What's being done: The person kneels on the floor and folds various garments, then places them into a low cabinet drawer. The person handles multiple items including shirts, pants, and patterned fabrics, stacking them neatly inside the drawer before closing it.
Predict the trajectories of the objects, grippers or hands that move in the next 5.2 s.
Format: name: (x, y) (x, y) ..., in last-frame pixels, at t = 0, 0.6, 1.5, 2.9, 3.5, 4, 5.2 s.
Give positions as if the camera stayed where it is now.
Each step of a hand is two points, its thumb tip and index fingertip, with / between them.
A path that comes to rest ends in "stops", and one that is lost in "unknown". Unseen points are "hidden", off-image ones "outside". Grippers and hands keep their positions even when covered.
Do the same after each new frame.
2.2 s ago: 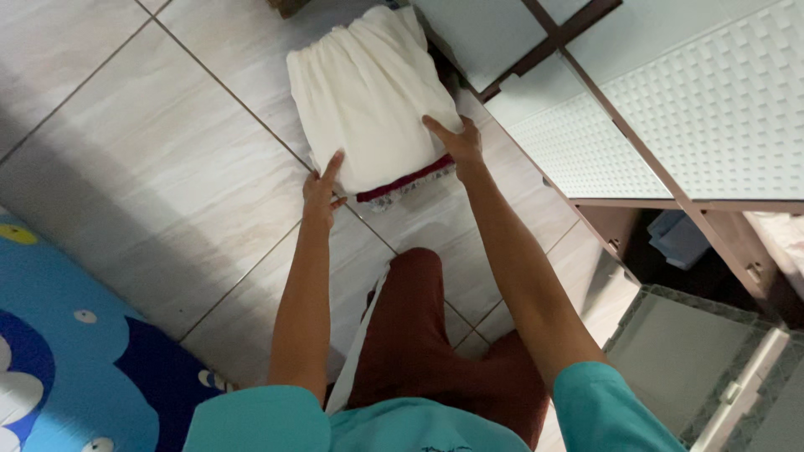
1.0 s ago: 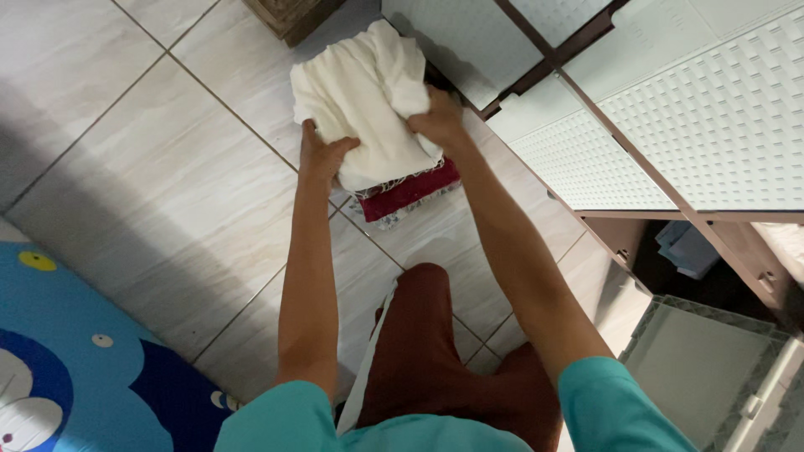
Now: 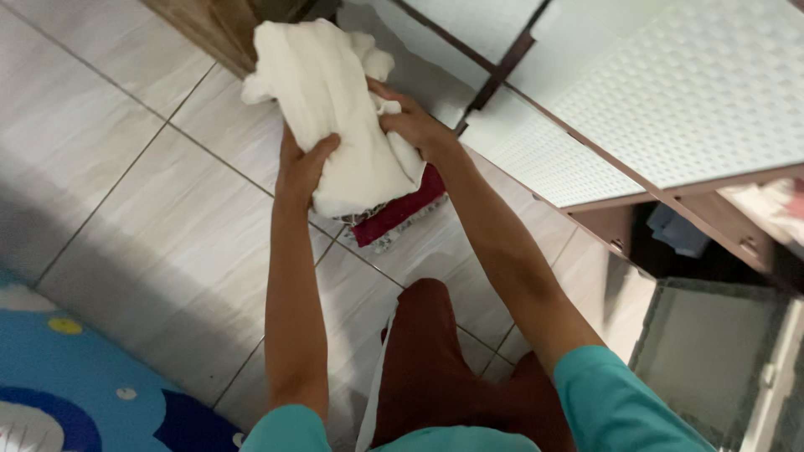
folded white garment: (334, 116) (521, 243) (759, 258) (735, 204) (678, 213) stops
brown floral lace garment: (358, 216) (358, 216) (358, 216) (358, 216) (358, 216) (358, 216) (366, 146)
left hand: (332, 129)/(312, 102) (528, 288)/(507, 237) (735, 257)/(756, 225) (735, 212)/(763, 186) (701, 246)/(714, 224) (556, 241)/(544, 223) (349, 176)/(350, 185)
right hand: (382, 127)/(367, 79) (591, 296)/(585, 243) outside (763, 217)/(800, 205) (732, 241)/(751, 225) (623, 254)/(631, 232) (397, 140)/(422, 131)

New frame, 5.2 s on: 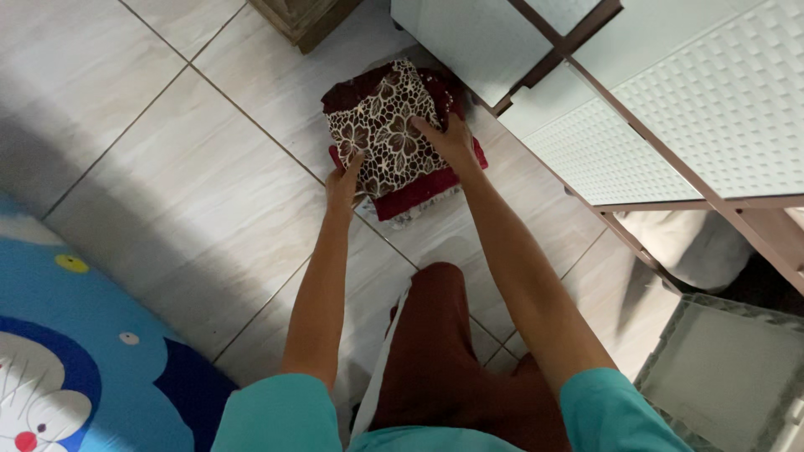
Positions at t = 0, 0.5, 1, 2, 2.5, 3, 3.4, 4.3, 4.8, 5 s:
brown floral lace garment: (383, 128) (383, 122) (377, 109) (468, 184) (643, 308) (717, 285) (731, 248) (750, 234) hidden hidden
left hand: (360, 156)/(361, 165) (363, 133)/(358, 145) (345, 118)/(346, 128) (456, 187)/(438, 145) (663, 307)/(661, 280) (743, 283)/(752, 263) (755, 217)/(765, 210) (803, 238)/outside (786, 205)/(798, 194) (782, 198)/(795, 186)
right hand: (416, 124)/(443, 117) (405, 109)/(431, 118) (403, 88)/(401, 91) (541, 211)/(531, 186) (699, 357)/(702, 339) (784, 336)/outside outside (780, 249)/outside (784, 227)/outside (787, 224)/outside

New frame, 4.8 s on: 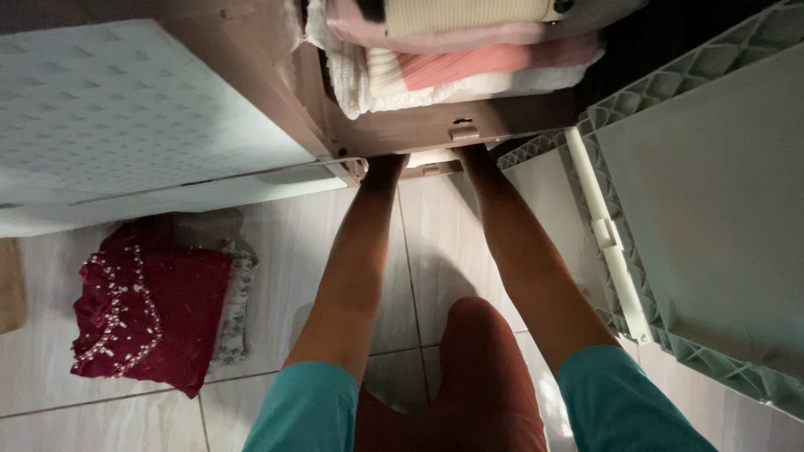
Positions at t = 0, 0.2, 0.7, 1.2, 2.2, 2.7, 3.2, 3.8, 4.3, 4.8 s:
maroon beaded garment: (151, 310) (151, 310) (151, 310) (151, 310) (166, 307) (162, 306) (168, 309) (149, 314) (149, 337) (364, 264)
left hand: (405, 114)/(399, 99) (400, 108)/(394, 93) (413, 170)/(407, 149) (287, 359)/(274, 346) (110, 415)/(103, 411) (102, 413)/(123, 410) (47, 420)/(82, 400) (33, 417)/(29, 411) outside (276, 375)/(258, 342)
right hand: (443, 115)/(443, 87) (441, 112)/(442, 84) (429, 178)/(433, 148) (339, 322)/(334, 299) (131, 333)/(180, 296) (102, 345)/(121, 328) (64, 357)/(98, 322) (87, 360)/(55, 326) (80, 443)/(49, 417) (374, 357)/(380, 312)

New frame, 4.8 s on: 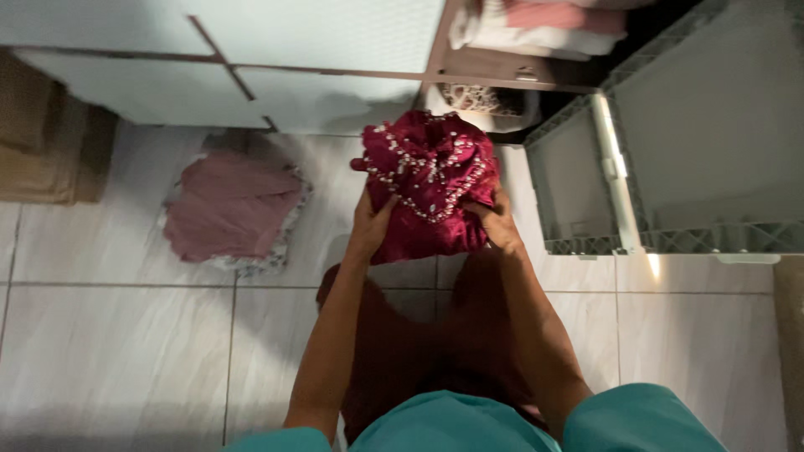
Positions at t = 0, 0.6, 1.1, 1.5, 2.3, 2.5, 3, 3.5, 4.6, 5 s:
maroon beaded garment: (430, 186) (542, 122) (532, 81) (535, 84) (523, 92) (521, 94) (527, 89) (524, 88) (486, 114) (486, 114)
left hand: (396, 195)/(385, 170) (515, 109)/(509, 101) (499, 54)/(495, 45) (519, 71)/(513, 49) (524, 94)/(529, 67) (517, 99)/(520, 70) (513, 102)/(528, 66) (512, 97)/(527, 66) (251, 270)/(237, 263) (227, 262)/(230, 270)
right hand: (464, 207)/(475, 173) (584, 126)/(591, 110) (582, 50)/(588, 40) (579, 51)/(589, 41) (543, 90)/(545, 72) (543, 90)/(544, 74) (546, 108)/(557, 96) (542, 112)/(558, 84) (306, 214)/(305, 192) (279, 198)/(280, 199)

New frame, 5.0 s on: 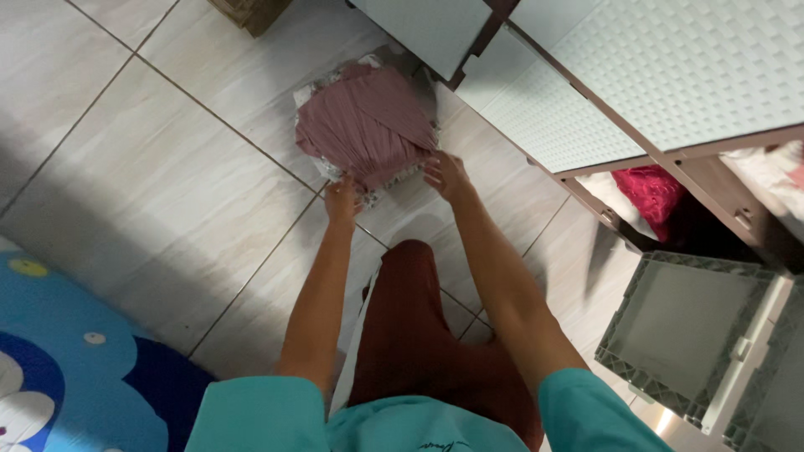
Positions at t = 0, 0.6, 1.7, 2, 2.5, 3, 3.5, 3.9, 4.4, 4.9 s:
dusty pink pleated garment: (366, 126) (373, 133) (370, 161) (436, 202) (628, 251) (678, 205) (662, 186) (735, 203) (713, 203) (691, 202)
left hand: (352, 176)/(346, 183) (357, 163)/(346, 177) (351, 166)/(346, 151) (433, 210)/(431, 194) (655, 256)/(644, 239) (725, 174)/(706, 173) (697, 138)/(694, 129) (769, 199)/(803, 183) (754, 181)/(760, 175) (751, 204)/(784, 193)
right hand: (436, 152)/(432, 151) (409, 134)/(419, 143) (411, 155)/(415, 143) (494, 222)/(494, 190) (706, 316)/(726, 296) (799, 243)/(801, 235) (789, 192)/(797, 185) (799, 220)/outside (759, 197)/(786, 192) (755, 220)/(784, 209)

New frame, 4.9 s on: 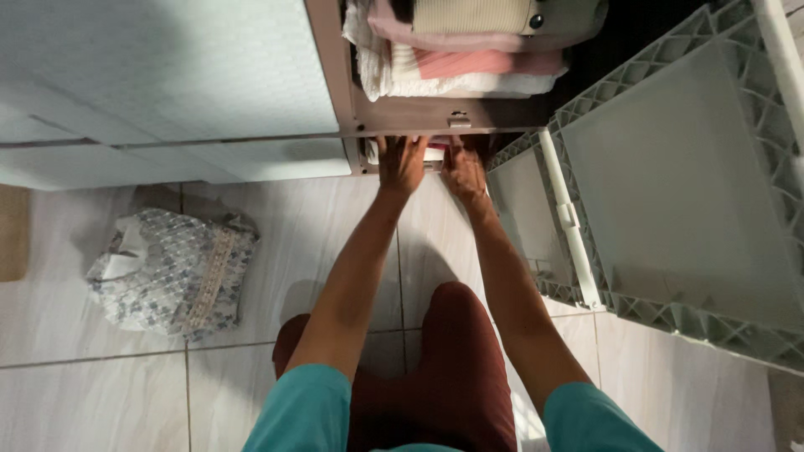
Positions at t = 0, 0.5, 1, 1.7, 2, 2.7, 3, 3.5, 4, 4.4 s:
grey and white patterned blouse: (172, 272) (172, 272) (172, 272) (179, 279) (178, 284) (188, 287) (253, 276) (415, 249) (449, 195) (439, 158)
left hand: (415, 150)/(424, 127) (340, 294)/(324, 269) (120, 385)/(133, 365) (93, 341)/(78, 367) (73, 340)/(68, 345) (39, 359)/(57, 357) (119, 358)/(129, 346) (345, 297)/(339, 277) (422, 199)/(420, 189) (418, 128)/(409, 113)
right hand: (450, 147)/(457, 126) (363, 249)/(368, 223) (165, 315)/(169, 304) (118, 278)/(142, 248) (95, 296)/(137, 262) (128, 292)/(127, 288) (239, 289)/(239, 287) (446, 291)/(435, 280) (507, 213)/(491, 209) (500, 139)/(487, 137)

